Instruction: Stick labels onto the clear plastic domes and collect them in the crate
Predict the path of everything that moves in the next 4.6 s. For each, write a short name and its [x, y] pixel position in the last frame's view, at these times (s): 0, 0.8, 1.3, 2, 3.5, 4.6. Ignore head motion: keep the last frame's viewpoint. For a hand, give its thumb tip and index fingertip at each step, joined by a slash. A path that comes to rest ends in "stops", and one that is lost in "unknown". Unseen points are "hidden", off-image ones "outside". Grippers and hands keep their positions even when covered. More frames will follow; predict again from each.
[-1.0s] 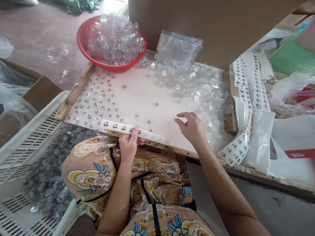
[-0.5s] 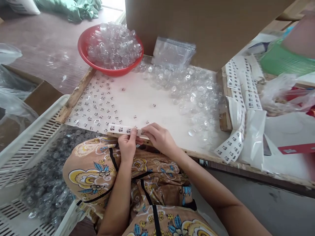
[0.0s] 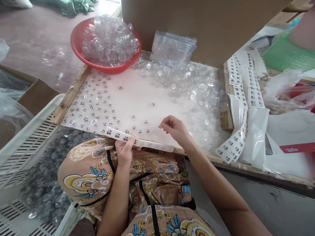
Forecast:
left hand: [134, 136]/[137, 142] [132, 138]/[136, 146] [136, 133]/[140, 130] [135, 134]/[136, 137] stops
right hand: [160, 124]/[162, 125] [153, 136]/[153, 136] [154, 129]/[156, 128] [146, 130]/[147, 132] [140, 132]/[140, 127] [145, 134]/[143, 135]

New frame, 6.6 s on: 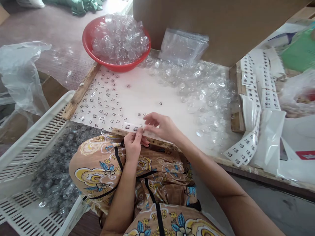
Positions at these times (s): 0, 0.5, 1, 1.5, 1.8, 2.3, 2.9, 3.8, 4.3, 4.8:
white label strip: [152, 135] [158, 136] [158, 136] [159, 136] [158, 135] [157, 135] [160, 136] [160, 136] [165, 139] [170, 146]
right hand: [146, 125]/[145, 122] [155, 129]/[154, 131] [184, 116]/[186, 118] [180, 117]/[180, 115] [169, 114]/[167, 111] [182, 109]/[179, 103] [185, 109]/[183, 109] [152, 134]/[151, 129] [166, 121]/[166, 122] [184, 114]/[187, 116]

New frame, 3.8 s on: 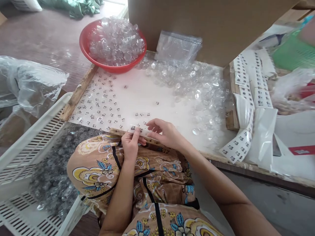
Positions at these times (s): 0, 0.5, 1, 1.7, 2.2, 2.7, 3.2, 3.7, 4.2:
white label strip: [157, 135] [161, 138] [166, 144] [166, 143] [167, 144] [167, 144] [165, 144] [166, 144] [165, 149]
right hand: [149, 133]/[147, 128] [161, 120]/[162, 121] [180, 113]/[183, 115] [169, 112]/[170, 109] [164, 122]/[164, 118] [177, 128]/[178, 122] [174, 127]/[173, 127] [187, 124]/[189, 124] [142, 128]/[139, 127]

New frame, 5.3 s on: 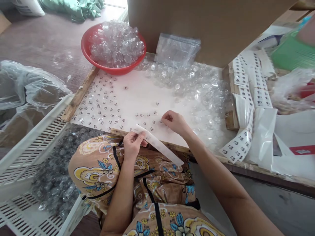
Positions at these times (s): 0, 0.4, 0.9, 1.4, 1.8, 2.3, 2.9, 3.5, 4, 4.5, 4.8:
white label strip: [158, 145] [158, 145] [158, 145] [156, 145] [153, 146] [156, 154] [156, 153] [157, 153] [157, 154] [157, 152] [155, 160]
labelled clear plastic dome: [157, 104] [157, 104] [157, 104] [157, 104] [157, 104] [157, 104] [157, 104] [157, 104] [157, 104] [157, 104] [142, 101]
left hand: [144, 132]/[144, 135] [145, 132]/[144, 134] [145, 132]/[144, 135] [142, 132]/[143, 128] [141, 131]/[140, 135] [140, 132]/[140, 136] [142, 133]/[142, 136] [143, 133]/[142, 136] [144, 133]/[145, 136] [141, 131]/[144, 132] [139, 133]/[142, 133]
right hand: [163, 120]/[163, 121] [159, 123]/[159, 123] [161, 123]/[162, 124] [155, 122]/[156, 124] [148, 128]/[148, 129] [149, 130]/[150, 132] [146, 130]/[148, 131] [146, 130]/[148, 131] [143, 130]/[145, 129] [154, 121]/[158, 109] [138, 124]/[137, 108]

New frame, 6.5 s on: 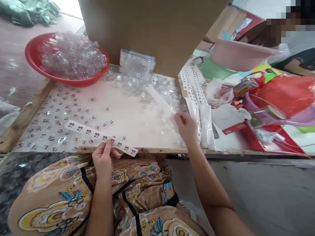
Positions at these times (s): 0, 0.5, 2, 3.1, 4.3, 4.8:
white label strip: [163, 105] [209, 124] hidden hidden hidden hidden
white label strip: [101, 138] [103, 137] [91, 140] [94, 140] stops
left hand: [111, 141]/[115, 142] [112, 141]/[115, 139] [117, 143]/[119, 149] stops
right hand: [177, 116]/[174, 118] [215, 128]/[216, 129] [140, 137]/[142, 138] [133, 135]/[131, 129] [145, 124]/[147, 125] [131, 130]/[130, 125]

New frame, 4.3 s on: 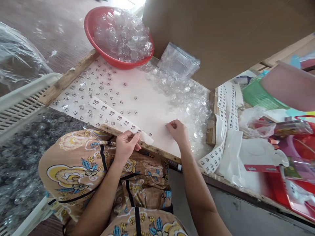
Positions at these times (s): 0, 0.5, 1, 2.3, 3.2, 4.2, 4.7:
white label strip: [122, 120] [122, 121] [126, 124] [129, 125] [129, 124] [135, 133] [133, 132]
right hand: [168, 124]/[169, 127] [155, 125]/[155, 120] [147, 135]/[144, 135] [152, 127]/[154, 122] [173, 125]/[173, 117] [146, 138]/[144, 139] [162, 134]/[162, 129]

